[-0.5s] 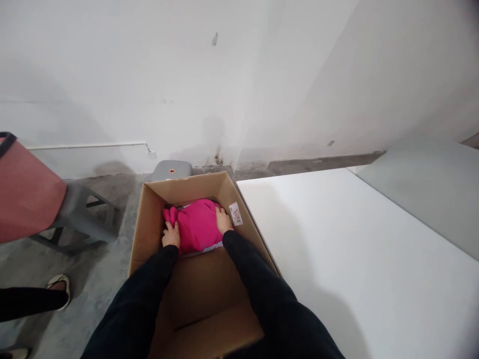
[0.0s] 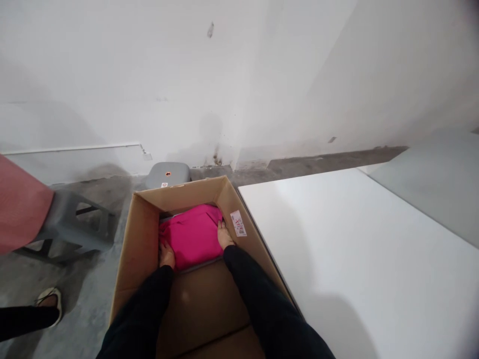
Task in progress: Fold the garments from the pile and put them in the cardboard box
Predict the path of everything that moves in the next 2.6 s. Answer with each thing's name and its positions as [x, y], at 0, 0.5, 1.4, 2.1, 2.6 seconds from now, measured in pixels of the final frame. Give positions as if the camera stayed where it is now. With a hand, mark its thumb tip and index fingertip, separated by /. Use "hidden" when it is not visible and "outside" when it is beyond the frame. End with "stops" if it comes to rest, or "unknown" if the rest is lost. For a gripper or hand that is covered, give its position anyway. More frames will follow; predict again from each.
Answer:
right hand: [222, 231]/[217, 220] [219, 230]/[212, 219] outside unknown

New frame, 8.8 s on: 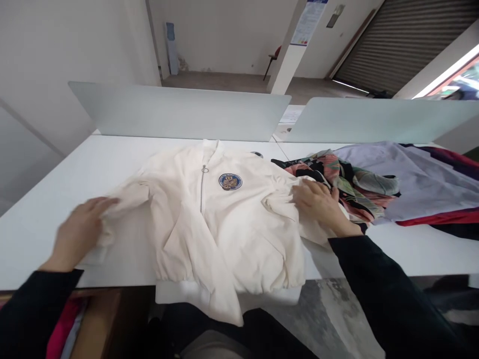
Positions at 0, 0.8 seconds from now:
left hand: [97, 215]/[115, 199] [175, 289]/[184, 268]
right hand: [298, 198]/[293, 190] [266, 289]/[252, 274]

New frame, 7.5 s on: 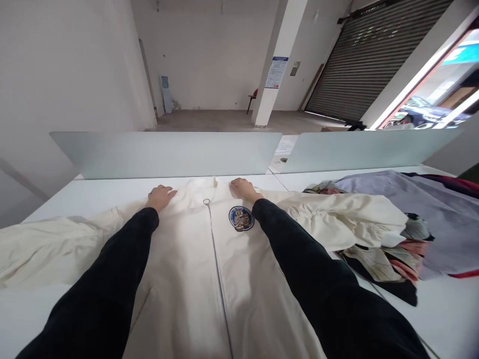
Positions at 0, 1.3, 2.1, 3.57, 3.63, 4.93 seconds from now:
cream zip-up jacket: [217, 261] [214, 249] [214, 259] [224, 294] stops
left hand: [175, 194]/[172, 189] [184, 191]/[183, 184] [184, 194]/[183, 185] [254, 222]/[256, 220] [253, 219]/[254, 217] [228, 240]/[229, 235]

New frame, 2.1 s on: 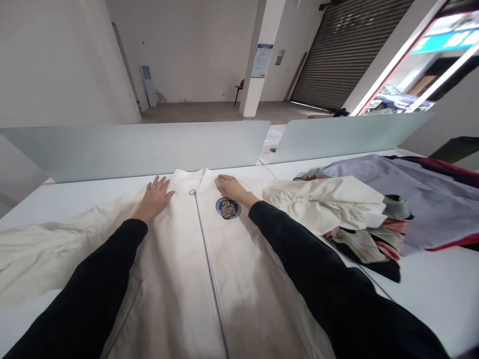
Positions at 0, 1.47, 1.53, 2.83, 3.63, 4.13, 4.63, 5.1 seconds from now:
cream zip-up jacket: [207, 257] [217, 298] [217, 298] [217, 298] [238, 341] [214, 290] [214, 280] [209, 272]
left hand: [172, 192]/[170, 183] [246, 217]/[247, 215] [245, 214]/[246, 211] [220, 238]/[221, 233] [233, 257]/[237, 243] [181, 208]/[204, 209] [200, 213]/[197, 205] [187, 215]/[174, 202]

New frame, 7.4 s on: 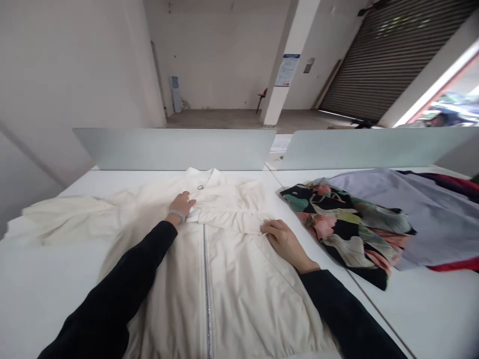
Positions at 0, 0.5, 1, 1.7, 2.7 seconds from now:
cream zip-up jacket: [206, 249] [208, 254] [211, 253] [207, 260] [209, 255]
left hand: [194, 200]/[190, 194] [50, 216]/[50, 213] [21, 223]/[24, 225] [211, 198]/[207, 180] [146, 239]/[158, 223]
right hand: [269, 232]/[259, 234] [268, 231]/[262, 232] [266, 232]/[262, 233] [267, 229]/[262, 231] [223, 202]/[220, 199]

